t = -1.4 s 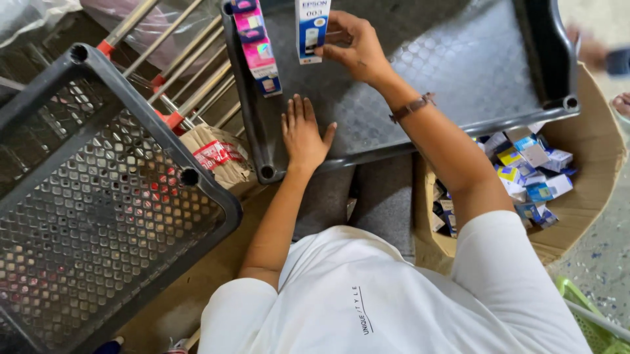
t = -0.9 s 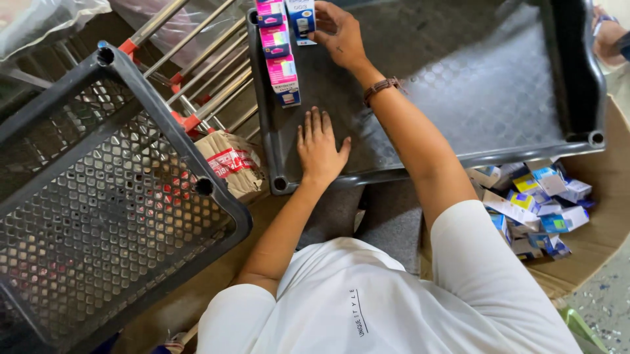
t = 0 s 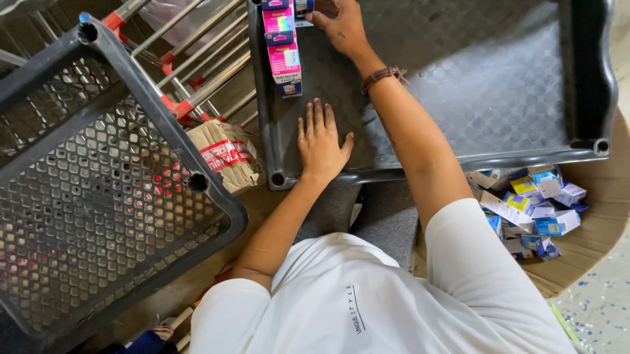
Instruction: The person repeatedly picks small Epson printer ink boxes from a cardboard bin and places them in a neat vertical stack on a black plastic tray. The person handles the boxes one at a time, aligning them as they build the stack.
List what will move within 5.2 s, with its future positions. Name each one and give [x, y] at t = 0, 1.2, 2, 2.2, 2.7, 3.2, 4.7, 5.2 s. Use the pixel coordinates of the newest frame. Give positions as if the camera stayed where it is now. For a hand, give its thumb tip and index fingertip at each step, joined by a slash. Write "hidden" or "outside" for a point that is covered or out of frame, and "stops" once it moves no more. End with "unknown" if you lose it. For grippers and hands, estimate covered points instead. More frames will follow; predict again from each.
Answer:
white and blue Epson 003 ink box: [304, 10] hidden outside stops
white and blue Epson 003 ink box: hidden hidden hidden hidden [489, 224] [519, 236] [533, 235] [508, 154]
left hand: [349, 134]/[325, 104] [365, 126]/[347, 94] [466, 222]/[474, 217] [448, 214]/[452, 209] [457, 211]/[480, 187] [470, 240]/[490, 206] [503, 238]/[499, 221] [459, 168]/[449, 131]
right hand: [309, 15]/outside [370, 44]/[380, 31] [509, 225]/[513, 223] [476, 230]/[489, 216] [472, 230]/[485, 215] [535, 232]/[538, 240] [505, 243]/[503, 224] [455, 167]/[470, 140]

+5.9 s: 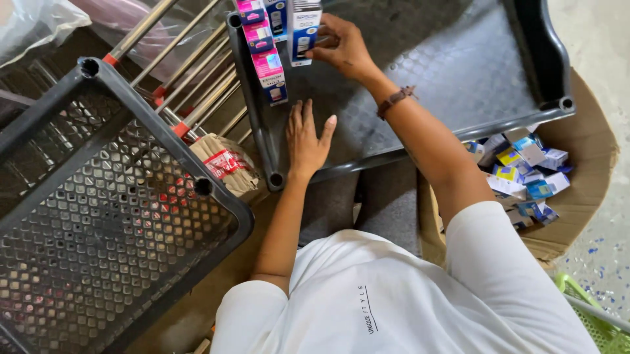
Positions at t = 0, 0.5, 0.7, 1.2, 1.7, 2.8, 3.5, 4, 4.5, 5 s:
white and blue Epson 003 ink box: [304, 32] [283, 27] [283, 28] [283, 27] [284, 26] [285, 17] stops
left hand: [333, 119]/[308, 99] [338, 119]/[312, 96] [339, 120]/[312, 96] [341, 120]/[314, 97] [342, 119]/[317, 98] [474, 172]/[482, 153] [449, 198]/[456, 172] [436, 199]/[434, 185] stops
right hand: [309, 54]/[305, 22] [292, 46]/[286, 13] [292, 45]/[286, 14] [290, 46]/[288, 18] [294, 49]/[291, 23] [547, 142]/[556, 136] [519, 197]/[519, 196] [476, 200]/[474, 201] [436, 209]/[438, 202] [423, 209]/[437, 189]

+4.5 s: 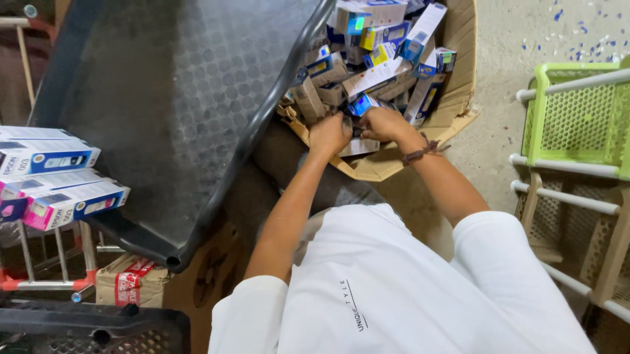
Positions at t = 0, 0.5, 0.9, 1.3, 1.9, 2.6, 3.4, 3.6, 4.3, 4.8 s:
white and blue Epson 003 ink box: hidden hidden hidden hidden [349, 97] [350, 98] [347, 106] [344, 104] [259, 173] [190, 219]
left hand: [348, 132]/[340, 119] [348, 131]/[338, 119] [348, 132]/[338, 119] [348, 131]/[339, 120] [348, 121]/[331, 75] [353, 125]/[337, 101] [338, 122]/[349, 112] [336, 120]/[345, 102] [267, 195]/[251, 162] [218, 221]/[190, 212]
right hand: [364, 138]/[362, 128] [355, 145]/[354, 116] [358, 129]/[359, 130] [360, 124]/[363, 124] [359, 90]/[372, 78] [360, 78]/[362, 63] [359, 96]/[365, 55] [349, 107]/[349, 67] [259, 134]/[249, 121] [165, 199]/[155, 187]

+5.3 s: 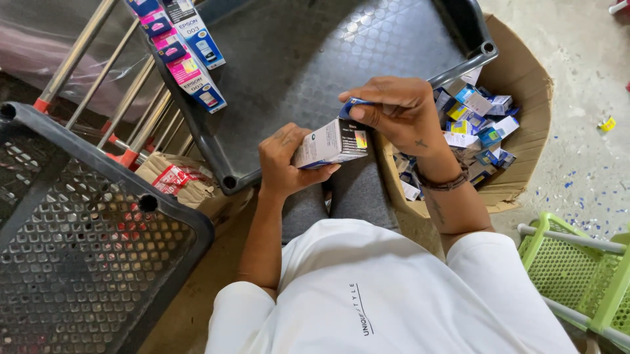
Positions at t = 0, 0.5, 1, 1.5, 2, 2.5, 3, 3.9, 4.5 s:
white and blue Epson 003 ink box: [330, 144] [328, 144] [325, 152] [322, 157] [322, 152] [300, 131] [258, 94] [213, 58] [214, 54]
left hand: [339, 162]/[313, 138] [340, 162]/[314, 139] [335, 169]/[305, 141] [329, 172]/[303, 143] [329, 168]/[302, 139] [318, 144]/[292, 119] [273, 110]/[254, 94] [255, 118]/[223, 110] [256, 116]/[224, 107]
right hand: [351, 115]/[344, 100] [354, 111]/[344, 110] [361, 130]/[351, 127] [376, 164]/[377, 142] [368, 151]/[371, 137] [323, 115]/[320, 97] [277, 118]/[268, 94] [235, 75]/[221, 48] [233, 76]/[221, 46]

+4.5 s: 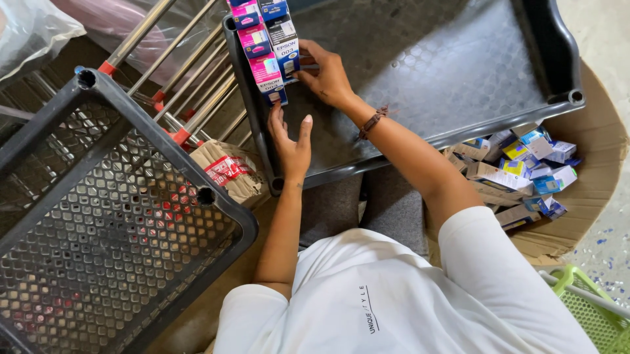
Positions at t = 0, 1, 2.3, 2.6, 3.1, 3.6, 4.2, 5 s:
white and blue Epson 003 ink box: [285, 49] [277, 38] stops
white and blue Epson 003 ink box: hidden hidden [507, 141] [504, 140] [599, 146] [489, 179] [478, 173] [482, 182]
left hand: [308, 118]/[278, 102] [452, 147]/[452, 138] [465, 182]/[465, 179] [465, 182]/[465, 180] [465, 185]/[469, 172] [474, 200]/[476, 172] [461, 193]/[470, 171] [463, 203]/[468, 186]
right hand: [296, 74]/[293, 42] [480, 125]/[494, 112] [531, 151]/[539, 143] [528, 156]/[538, 147] [603, 174]/[627, 161] [522, 188]/[525, 162] [489, 163]/[506, 146] [498, 171]/[508, 162]

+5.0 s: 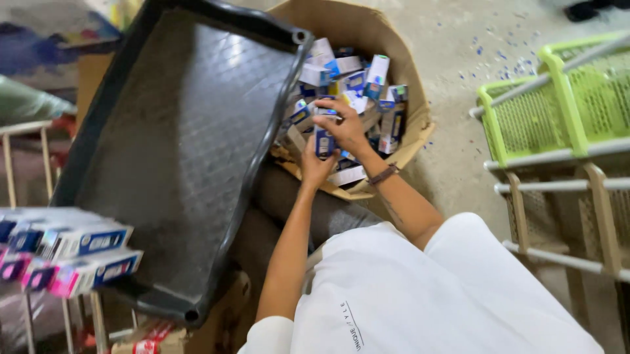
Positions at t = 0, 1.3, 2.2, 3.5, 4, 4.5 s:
white and blue Epson 003 ink box: [325, 130] [316, 131] [101, 211] [94, 225] [87, 233] [87, 233]
left hand: [339, 151]/[327, 137] [335, 149]/[323, 136] [135, 232]/[88, 263] [146, 232]/[95, 265] [151, 214]/[117, 227] [317, 141]/[315, 129]
right hand: [315, 120]/[316, 104] [323, 109]/[316, 93] [132, 214]/[94, 196] [126, 227]/[89, 211] [153, 197]/[129, 175] [345, 96]/[341, 93]

